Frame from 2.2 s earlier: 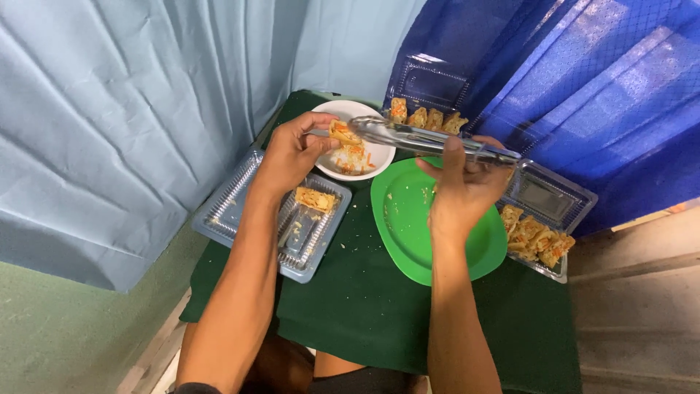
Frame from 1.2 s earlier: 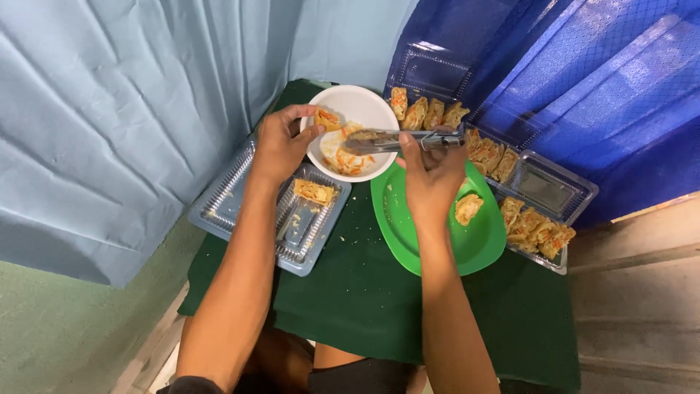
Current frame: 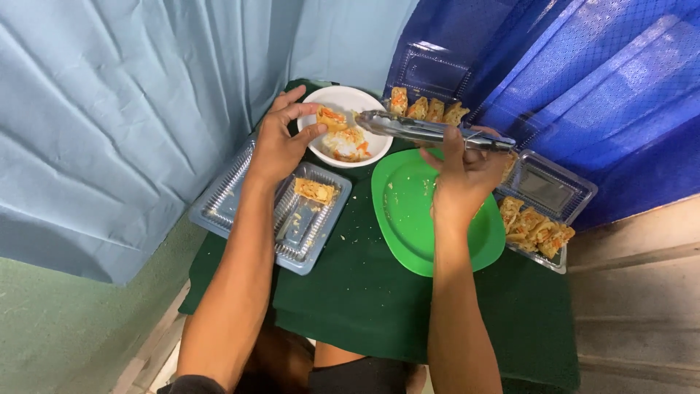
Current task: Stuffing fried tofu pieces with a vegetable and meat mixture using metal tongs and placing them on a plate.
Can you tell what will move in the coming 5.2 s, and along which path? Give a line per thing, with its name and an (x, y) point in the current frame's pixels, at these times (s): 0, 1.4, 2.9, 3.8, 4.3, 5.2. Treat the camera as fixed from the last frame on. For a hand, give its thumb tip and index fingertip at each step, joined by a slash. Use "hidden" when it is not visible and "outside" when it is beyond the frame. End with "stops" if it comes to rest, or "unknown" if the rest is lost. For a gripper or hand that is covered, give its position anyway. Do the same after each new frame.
metal tongs: (433, 131) (426, 134) (433, 130) (418, 129) stops
right hand: (459, 131)/(476, 131) (431, 132)/(462, 131) (458, 128)/(470, 130) (443, 129)/(459, 133) (454, 130)/(471, 130) (438, 133)/(467, 134)

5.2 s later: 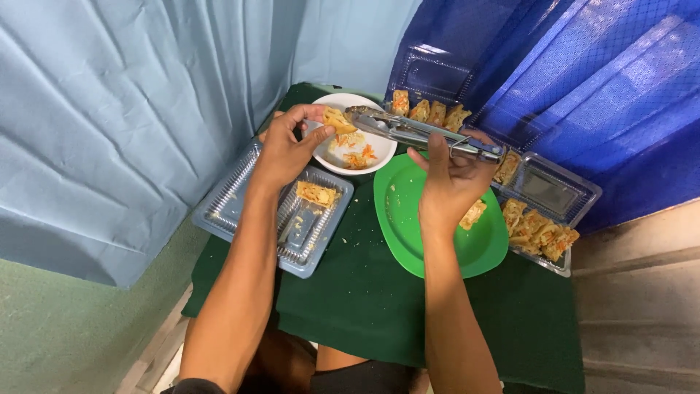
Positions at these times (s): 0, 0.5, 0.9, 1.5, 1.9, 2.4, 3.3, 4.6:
metal tongs: (423, 132) (414, 132) (417, 132) (424, 133) (426, 132) (424, 134) (434, 134) (408, 124)
left hand: (335, 129)/(326, 117) (336, 131)/(332, 112) (339, 133)/(340, 109) (336, 133)/(336, 110) (339, 130)/(339, 108) (337, 130)/(337, 110) (328, 118)/(325, 105) (329, 117)/(328, 104)
right hand: (439, 134)/(468, 135) (450, 131)/(448, 144) (448, 132)/(455, 141) (457, 131)/(464, 142) (460, 129)/(471, 137) (446, 134)/(463, 138) (459, 132)/(471, 137) (411, 127)/(439, 122)

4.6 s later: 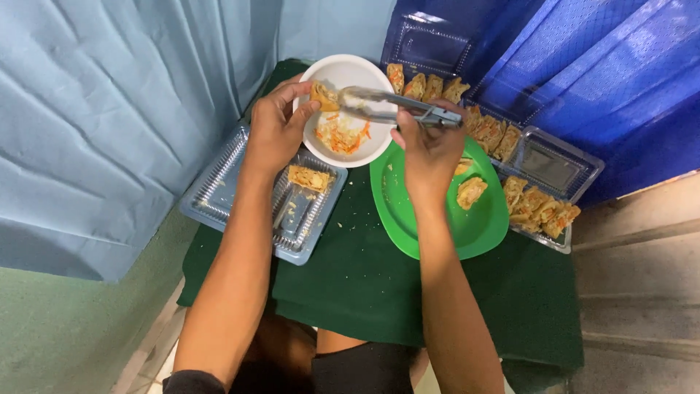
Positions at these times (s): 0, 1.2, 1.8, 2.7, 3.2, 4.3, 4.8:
metal tongs: (400, 108) (404, 120) (408, 108) (401, 113) (421, 109) (424, 111) (411, 113)
right hand: (403, 111)/(433, 105) (412, 118)/(430, 110) (437, 108)/(449, 111) (441, 105)/(434, 127) (466, 112)/(454, 120) (464, 118)/(472, 126) (439, 114)/(454, 121)

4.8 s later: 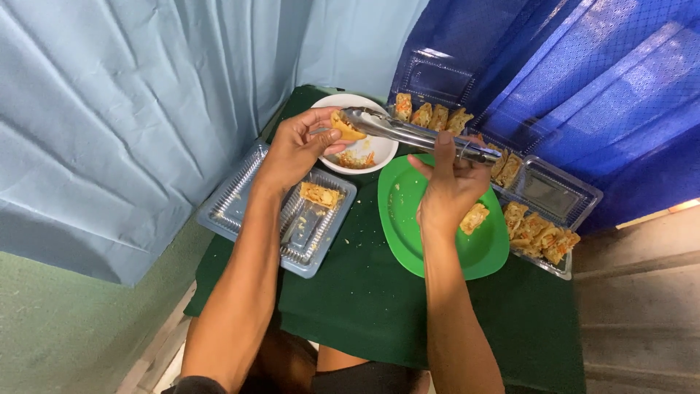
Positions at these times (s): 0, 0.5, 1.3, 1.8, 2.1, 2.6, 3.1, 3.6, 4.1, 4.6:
metal tongs: (421, 136) (431, 136) (429, 132) (425, 137) (422, 137) (424, 142) (410, 137) (392, 147) (421, 144) (426, 135)
left hand: (338, 131)/(340, 111) (338, 132)/(340, 112) (339, 131)/(342, 110) (339, 132)/(341, 113) (339, 132)/(342, 112) (328, 125)/(323, 112) (327, 129)/(325, 116) (328, 127)/(327, 113) (331, 129)/(328, 117) (337, 133)/(336, 116)
right hand: (448, 137)/(461, 144) (451, 139)/(473, 143) (454, 141)/(474, 143) (455, 140)/(471, 142) (447, 137)/(465, 141) (437, 138)/(451, 140) (414, 139)/(439, 134) (401, 146)/(419, 138) (441, 138)/(445, 138) (457, 136)/(460, 137)

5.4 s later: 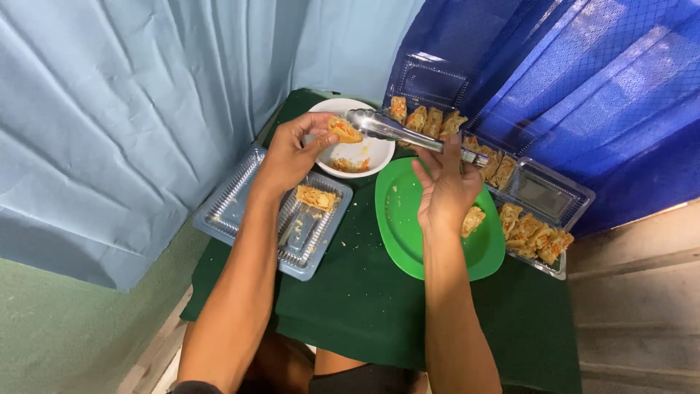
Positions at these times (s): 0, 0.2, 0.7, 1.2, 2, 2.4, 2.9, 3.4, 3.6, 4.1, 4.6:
right hand: (459, 138)/(447, 151) (451, 137)/(441, 151) (449, 137)/(448, 142) (453, 137)/(457, 139) (435, 148)/(459, 145) (445, 147)/(465, 144) (434, 145)/(454, 143) (433, 149)/(452, 147) (436, 148)/(461, 145) (445, 150)/(469, 148) (448, 151)/(469, 148)

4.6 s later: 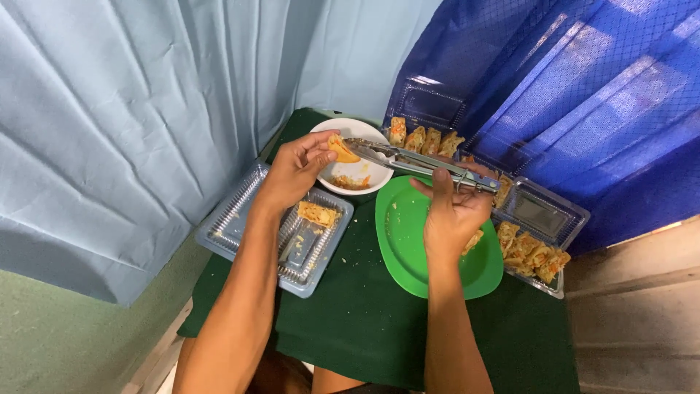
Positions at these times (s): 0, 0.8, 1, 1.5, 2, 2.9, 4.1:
metal tongs: (421, 163) (415, 162) (398, 165) (416, 160) (391, 170) (425, 164) (400, 175)
fried tofu piece: (342, 150) (328, 142) (326, 144) (331, 144) (331, 143) (334, 150) (329, 149)
left hand: (337, 155)/(340, 135) (322, 143)/(318, 131) (320, 147)/(317, 138) (324, 148)/(324, 134) (326, 147)/(325, 132) (327, 153)/(322, 140) (326, 152)/(322, 141)
right hand: (445, 171)/(465, 168) (417, 161)/(437, 156) (400, 163)/(421, 160) (421, 161)/(441, 158) (395, 163)/(412, 163) (452, 166)/(452, 165) (413, 166)/(426, 165)

